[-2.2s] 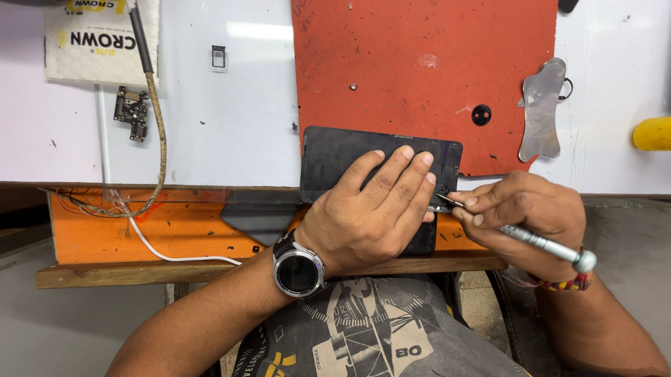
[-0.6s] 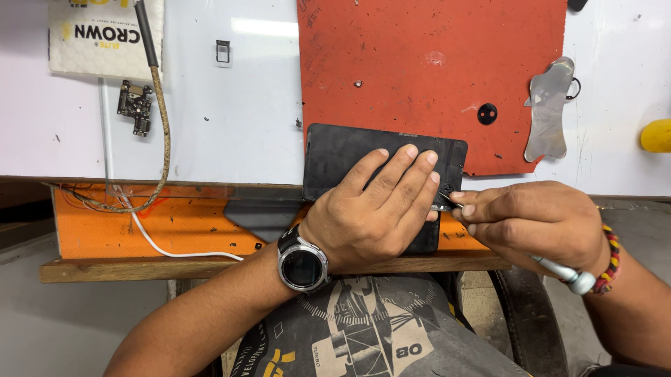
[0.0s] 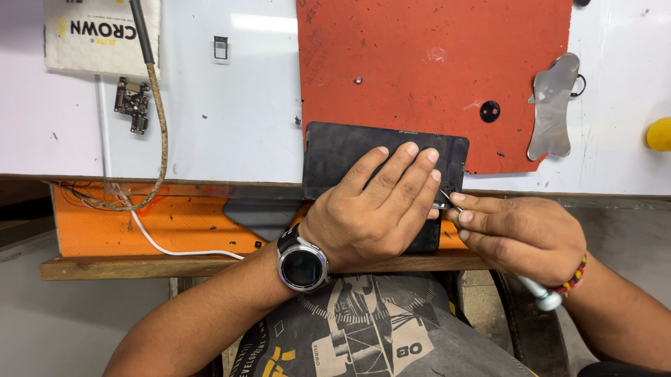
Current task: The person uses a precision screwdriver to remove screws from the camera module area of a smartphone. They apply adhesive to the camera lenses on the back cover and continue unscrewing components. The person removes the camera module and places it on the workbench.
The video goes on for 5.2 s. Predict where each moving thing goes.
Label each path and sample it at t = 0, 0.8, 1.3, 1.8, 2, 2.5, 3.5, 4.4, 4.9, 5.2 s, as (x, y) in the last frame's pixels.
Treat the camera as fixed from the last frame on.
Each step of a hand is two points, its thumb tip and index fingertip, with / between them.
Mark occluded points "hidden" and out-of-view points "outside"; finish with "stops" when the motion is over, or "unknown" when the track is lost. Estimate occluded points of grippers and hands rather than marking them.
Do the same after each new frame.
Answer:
phone back cover, dark inside and tan outside: (385, 167) (383, 164) (381, 166) (380, 165) (382, 164) (381, 165) (476, 146) (471, 133) (333, 122) (373, 154)
silver precision screwdriver: (503, 257) (507, 249) (509, 240) (498, 255) (508, 239) (522, 239) (569, 118) (575, 124) (552, 169) (512, 229)
left hand: (435, 206)/(429, 172) (437, 202)/(430, 167) (432, 205)/(425, 170) (433, 204)/(426, 169) (433, 204)/(427, 169) (441, 200)/(429, 164) (433, 139)/(441, 135) (461, 135)/(479, 121) (429, 179)/(420, 177) (415, 196)/(425, 177)
right hand: (463, 234)/(470, 231) (456, 222)/(476, 227) (454, 217)/(476, 223) (449, 220)/(466, 229) (451, 215)/(471, 225) (462, 219)/(481, 221) (536, 105)/(525, 114) (543, 103)/(546, 130) (513, 158)/(516, 169) (475, 216)/(494, 210)

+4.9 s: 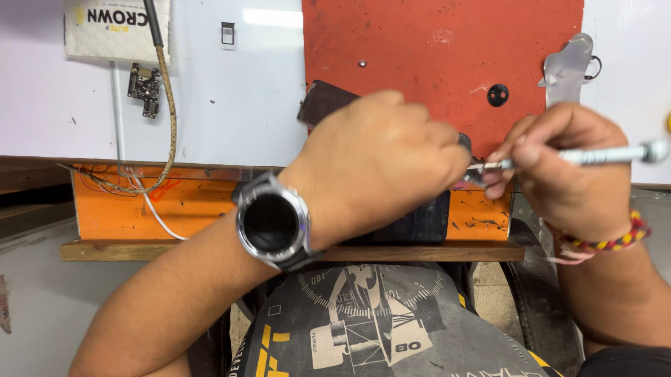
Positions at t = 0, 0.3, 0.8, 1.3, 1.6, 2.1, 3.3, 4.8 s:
phone back cover, dark inside and tan outside: (341, 111) (380, 143) (381, 145) (380, 143) stops
silver precision screwdriver: (566, 158) (524, 221) (524, 240) (504, 257) (522, 230) (524, 225) (508, 241) (473, 277)
left hand: (436, 168)/(428, 166) (422, 185)/(432, 165) (426, 191)/(431, 172) (423, 187)/(430, 172) (423, 188)/(429, 173) (423, 186)/(431, 172) (422, 185)/(431, 171) (412, 184)/(428, 169)
right hand: (525, 147)/(529, 159) (486, 207)/(506, 201) (473, 223)/(510, 223) (453, 229)/(486, 230) (467, 216)/(504, 216) (469, 213)/(505, 215) (447, 226)/(484, 214) (450, 276)/(457, 257)

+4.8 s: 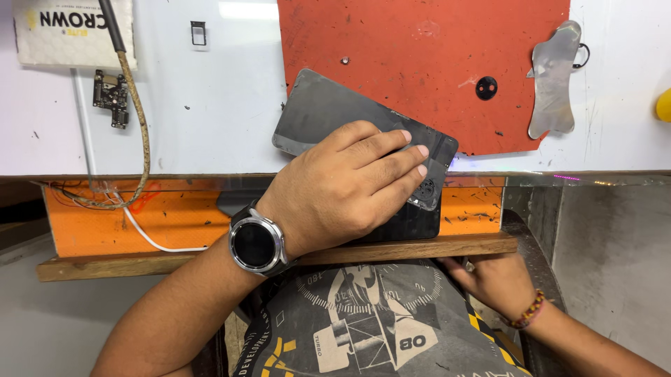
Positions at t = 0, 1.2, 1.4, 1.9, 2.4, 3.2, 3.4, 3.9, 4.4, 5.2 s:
phone back cover, dark inside and tan outside: (365, 138) (370, 138) (371, 138) (369, 139) (367, 137) (365, 112) (367, 108) (369, 106) (376, 103) (380, 104)
silver precision screwdriver: (467, 266) (563, 220) (525, 207) (505, 236) (504, 213) (464, 229) (463, 231) (452, 228) (443, 235) (417, 260)
yellow squeeze bottle with needle tip: (664, 106) (664, 106) (664, 106) (664, 106) (664, 106) (664, 106) (664, 106) (664, 106) (664, 106) (661, 77)
left hand: (402, 181)/(418, 165) (404, 178)/(420, 165) (403, 181)/(419, 165) (407, 187)/(419, 171) (406, 185)/(417, 169) (402, 189)/(429, 149) (416, 229)/(433, 147) (437, 253)/(436, 242) (438, 235)/(454, 244) (418, 257)/(424, 271)
right hand: (444, 266)/(450, 247) (616, 229)/(584, 220) (571, 221)/(562, 199) (514, 253)/(528, 234) (522, 228)/(536, 210) (451, 235)/(474, 236) (453, 241)/(474, 235) (442, 252)/(467, 240) (447, 311)/(451, 249) (653, 133)/(634, 121)

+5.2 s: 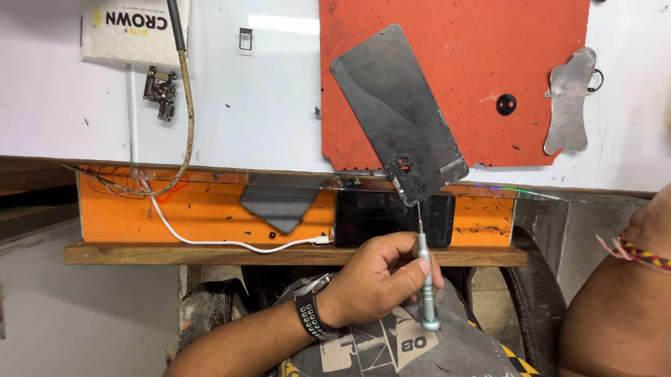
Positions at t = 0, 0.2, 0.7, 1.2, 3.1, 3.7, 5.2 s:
phone back cover, dark inside and tan outside: (398, 115) (398, 115) (398, 115) (398, 115) (398, 115) (398, 115) (404, 130)
silver precision screwdriver: (426, 270) (425, 269) (428, 265) (431, 264) (434, 261) (432, 257) (487, 248)
yellow squeeze bottle with needle tip: (667, 108) (667, 104) (663, 48) (531, 193) hidden (659, 135) (659, 135)
left hand: (427, 267)/(431, 281) (427, 265)/(429, 280) (430, 274)/(429, 280) (434, 272)/(431, 275) (436, 269)/(433, 268) (433, 259)/(435, 268) (414, 225)/(405, 169)
right hand: (659, 160)/(641, 148) (649, 136)/(640, 131) (640, 96)/(639, 98) (558, 206)/(563, 192) outside/(666, 134) (643, 195)/(644, 181) (443, 227)/(470, 234)

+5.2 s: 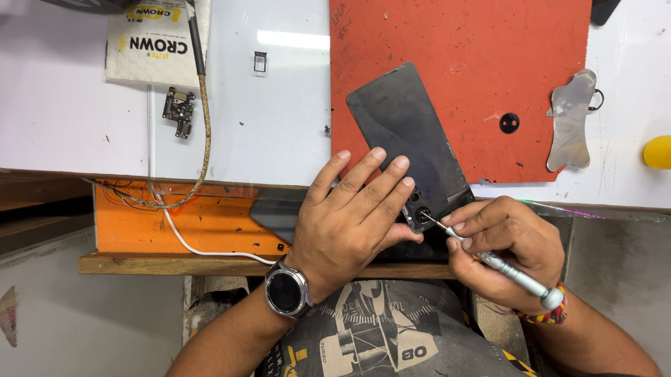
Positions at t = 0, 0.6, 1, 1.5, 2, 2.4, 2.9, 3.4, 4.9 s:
phone back cover, dark inside and tan outside: (410, 145) (411, 145) (409, 144) (407, 144) (407, 143) (408, 144) (429, 128) (445, 119) (441, 124)
silver precision screwdriver: (493, 261) (490, 270) (465, 270) (477, 267) (485, 255) (492, 244) (549, 213) (528, 230) (520, 242)
left hand: (419, 238)/(411, 182) (407, 212)/(407, 179) (407, 212)/(406, 179) (405, 211)/(404, 177) (406, 209)/(404, 177) (406, 210)/(406, 177) (441, 205)/(421, 170) (446, 226)/(442, 168) (446, 219)/(445, 196)
right hand: (448, 240)/(476, 247) (442, 245)/(469, 250) (434, 249)/(447, 255) (439, 244)/(456, 250) (442, 238)/(463, 242) (447, 230)/(474, 236) (506, 211)/(527, 216) (494, 218)/(516, 225) (486, 227)/(508, 237)

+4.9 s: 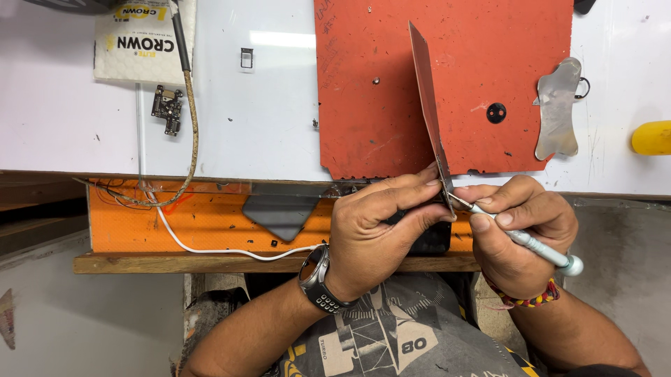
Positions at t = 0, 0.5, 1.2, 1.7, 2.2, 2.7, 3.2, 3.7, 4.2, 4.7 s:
phone back cover, dark inside and tan outside: (431, 117) (438, 121) (433, 124) (433, 125) (431, 126) (431, 127) (421, 133) (417, 133) (421, 130) (425, 125)
silver precision screwdriver: (514, 234) (525, 238) (525, 237) (524, 238) (523, 238) (523, 240) (538, 243) (513, 252) stops
left hand: (439, 213)/(437, 189) (450, 215)/(445, 187) (455, 213)/(451, 194) (455, 214)/(452, 199) (456, 214)/(451, 198) (456, 216)/(449, 202) (452, 216)/(445, 205) (451, 211)/(445, 202) (451, 214)/(445, 207) (448, 220)/(446, 212)
right hand: (480, 220)/(502, 229) (489, 221)/(513, 227) (491, 221)/(514, 228) (490, 223)/(515, 225) (492, 224)/(512, 227) (492, 225)/(517, 226) (534, 225)/(549, 211) (467, 216)/(479, 205) (468, 214)/(480, 202) (472, 212)/(482, 200)

